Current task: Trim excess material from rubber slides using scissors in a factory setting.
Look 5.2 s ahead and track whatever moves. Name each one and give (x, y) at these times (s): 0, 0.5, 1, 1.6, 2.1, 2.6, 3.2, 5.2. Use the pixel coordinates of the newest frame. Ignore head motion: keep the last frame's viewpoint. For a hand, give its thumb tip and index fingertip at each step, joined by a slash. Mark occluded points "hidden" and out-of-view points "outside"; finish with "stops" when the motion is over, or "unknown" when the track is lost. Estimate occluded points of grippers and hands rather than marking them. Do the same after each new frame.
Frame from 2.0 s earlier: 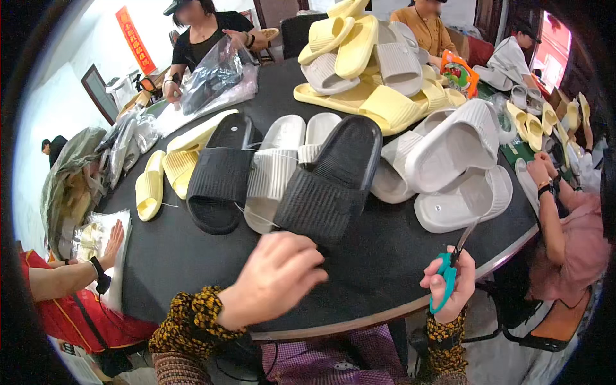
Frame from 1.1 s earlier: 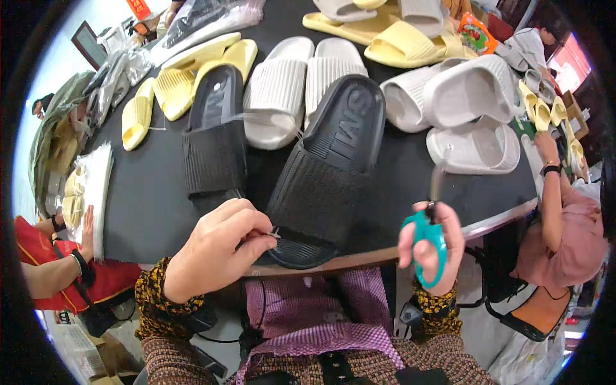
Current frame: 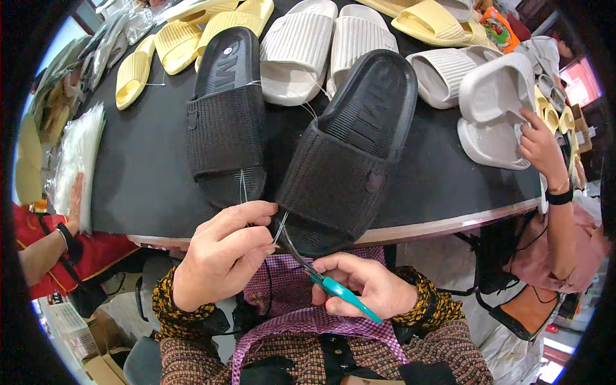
teal-handled scissors: (327, 282) (327, 278) (351, 269) (392, 242) (408, 218) (404, 214) (396, 217) (377, 117)
black rubber slide: (346, 154) (346, 154) (347, 155) (347, 155) (347, 155) (347, 155) (347, 155) (304, 109)
black rubber slide: (227, 120) (226, 123) (226, 129) (228, 121) (228, 121) (257, 100) (255, 119) (257, 36)
thin white string: (277, 231) (274, 244) (207, 241) hidden hidden hidden hidden hidden
left hand: (267, 246)/(265, 238) (264, 250)/(264, 241) (207, 275)/(205, 273) (190, 266)/(184, 252) (181, 164)/(173, 124) (295, 159)/(324, 113) (317, 193)/(316, 168) (279, 98)/(259, 47)
right hand: (325, 311)/(308, 267) (323, 303)/(311, 268) (351, 303)/(339, 251) (384, 277)/(377, 220) (402, 239)/(396, 199) (396, 240)/(391, 200) (389, 242)/(385, 199) (375, 137)/(377, 99)

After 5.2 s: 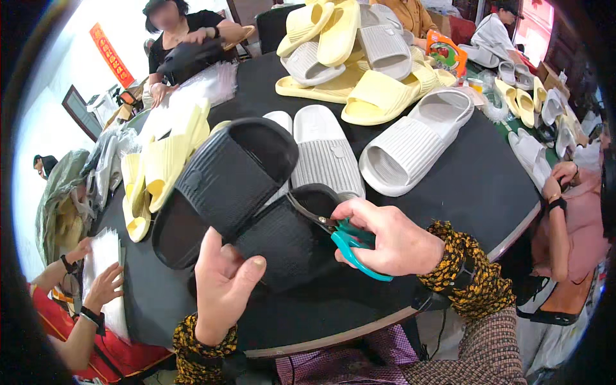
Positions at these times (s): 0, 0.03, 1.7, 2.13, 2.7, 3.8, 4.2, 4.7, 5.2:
teal-handled scissors: (342, 236) (343, 235) (408, 154) (406, 138) (424, 140) (402, 162) (389, 168) (372, 177) (387, 160)
black rubber slide: (284, 241) (286, 242) (308, 290) hidden hidden hidden hidden hidden hidden
black rubber slide: (226, 190) (228, 190) (313, 176) (331, 165) (353, 194) (357, 229) (346, 236) (341, 239) (349, 235)
left hand: (256, 254)/(229, 208) (259, 257)/(233, 209) (288, 299)/(289, 247) (279, 322)/(297, 312) (244, 345)/(268, 318) (225, 342)/(218, 283) (236, 345)/(218, 287) (232, 341)/(221, 286) (260, 334)/(255, 279)
right hand: (344, 253)/(338, 219) (344, 252)/(338, 219) (396, 155)/(397, 130) (399, 136)/(396, 117) (416, 148)/(408, 120) (402, 185)/(389, 150) (389, 193)/(373, 161) (372, 200)/(357, 165) (392, 167)/(398, 146)

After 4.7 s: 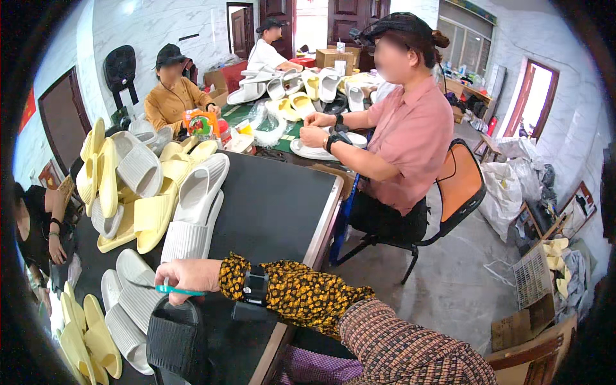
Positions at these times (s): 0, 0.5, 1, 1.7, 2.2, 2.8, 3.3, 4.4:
teal-handled scissors: (167, 289) (173, 267) (257, 180) (272, 183) (259, 195) (245, 227) (241, 237) (166, 332)
black rubber slide: (177, 342) (187, 335) (230, 295) (250, 257) (253, 245) (259, 189) (304, 142) (304, 142)
left hand: outside outside (224, 380)/(184, 340) (252, 334)/(207, 284) (245, 332)/(207, 282) (255, 269)/(226, 231) (225, 384)/(215, 342) unknown
right hand: (174, 305)/(158, 285) (179, 270)/(174, 251) (250, 185)/(258, 159) (269, 186)/(278, 167) (258, 200)/(263, 179) (241, 231)/(239, 200) (233, 250)/(226, 226) (176, 351)/(158, 329)

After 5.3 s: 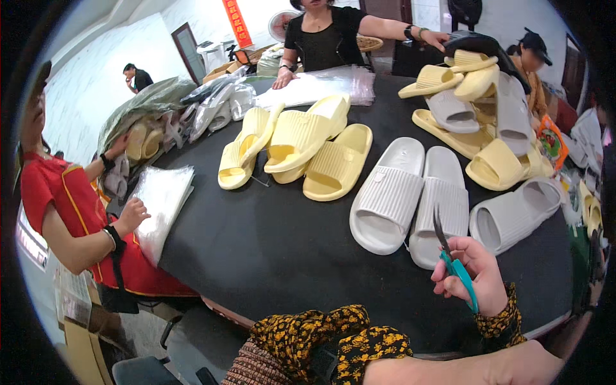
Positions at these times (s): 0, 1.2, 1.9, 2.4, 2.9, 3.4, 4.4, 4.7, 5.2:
teal-handled scissors: (452, 265) (475, 221) (467, 226) (499, 229) (501, 241) (505, 241) (449, 213) (452, 216) (453, 218)
light grey rubber slide: (388, 195) (388, 195) (378, 208) (469, 120) (469, 155) (495, 156) (478, 157) stops
light grey rubber slide: (440, 205) (440, 205) (434, 210) (520, 156) (525, 152) (542, 181) (523, 189) stops
right hand: (441, 284)/(443, 246) (469, 228)/(465, 209) (460, 235)/(464, 205) (485, 243)/(505, 201) (484, 256)/(509, 211) (487, 259)/(513, 211) (442, 219)/(452, 196) (448, 219)/(456, 200) (446, 223)/(455, 201)

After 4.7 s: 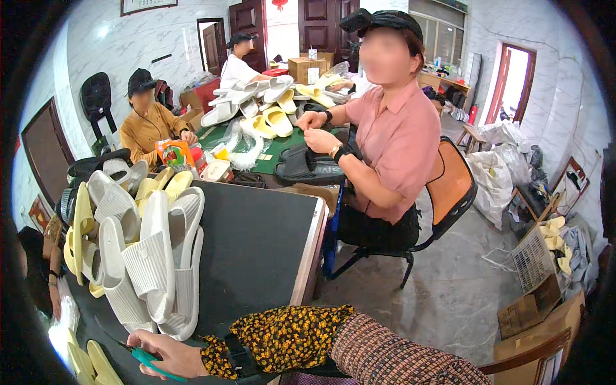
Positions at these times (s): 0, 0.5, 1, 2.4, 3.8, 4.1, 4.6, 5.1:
teal-handled scissors: (141, 355) (142, 356) (141, 356) (149, 345) (149, 312) (149, 325) (160, 342) (159, 337)
yellow rubber slide: hidden hidden hidden (79, 326) (206, 234) stops
yellow rubber slide: hidden hidden hidden (122, 364) (196, 300) stops
yellow rubber slide: (105, 380) (105, 380) (105, 380) (105, 380) (105, 380) (105, 380) (113, 376) (138, 369)
left hand: (111, 373)/(96, 356) (113, 376)/(102, 364) (113, 378)/(106, 372) (94, 361)/(87, 348) (119, 330)/(118, 318) outside/(96, 381) (108, 376)/(101, 370) outside/(149, 383)
right hand: (140, 362)/(130, 345) (142, 366)/(130, 347) (143, 367)/(132, 348) (151, 362)/(140, 339) (146, 317)/(136, 299) (147, 335)/(141, 318) (164, 357)/(148, 335) (162, 353)/(147, 331)

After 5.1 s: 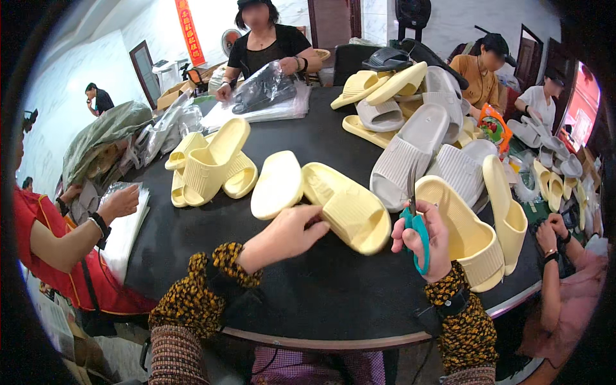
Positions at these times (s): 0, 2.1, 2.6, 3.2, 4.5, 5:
teal-handled scissors: (415, 221) (424, 213) (429, 219) (400, 228) (398, 255) (317, 379)
yellow rubber slide: (346, 207) (477, 115) (471, 139) stops
yellow rubber slide: (277, 185) (398, 24) (417, 103) stops
yellow rubber slide: (214, 162) (214, 162) (214, 162) (215, 161) (321, 260) (320, 335)
yellow rubber slide: (187, 151) (187, 151) (187, 151) (185, 155) (279, 300) (257, 373)
left hand: (325, 227)/(323, 218) (373, 25)/(379, 32) (358, 120)/(347, 117) (179, 178)/(181, 171) (286, 328)/(297, 333) (247, 347)/(260, 366)
right hand: (402, 230)/(406, 205) (408, 223)/(421, 193) (417, 221)/(425, 196) (389, 237)/(394, 212) (391, 270)/(386, 244) outside/(306, 367)

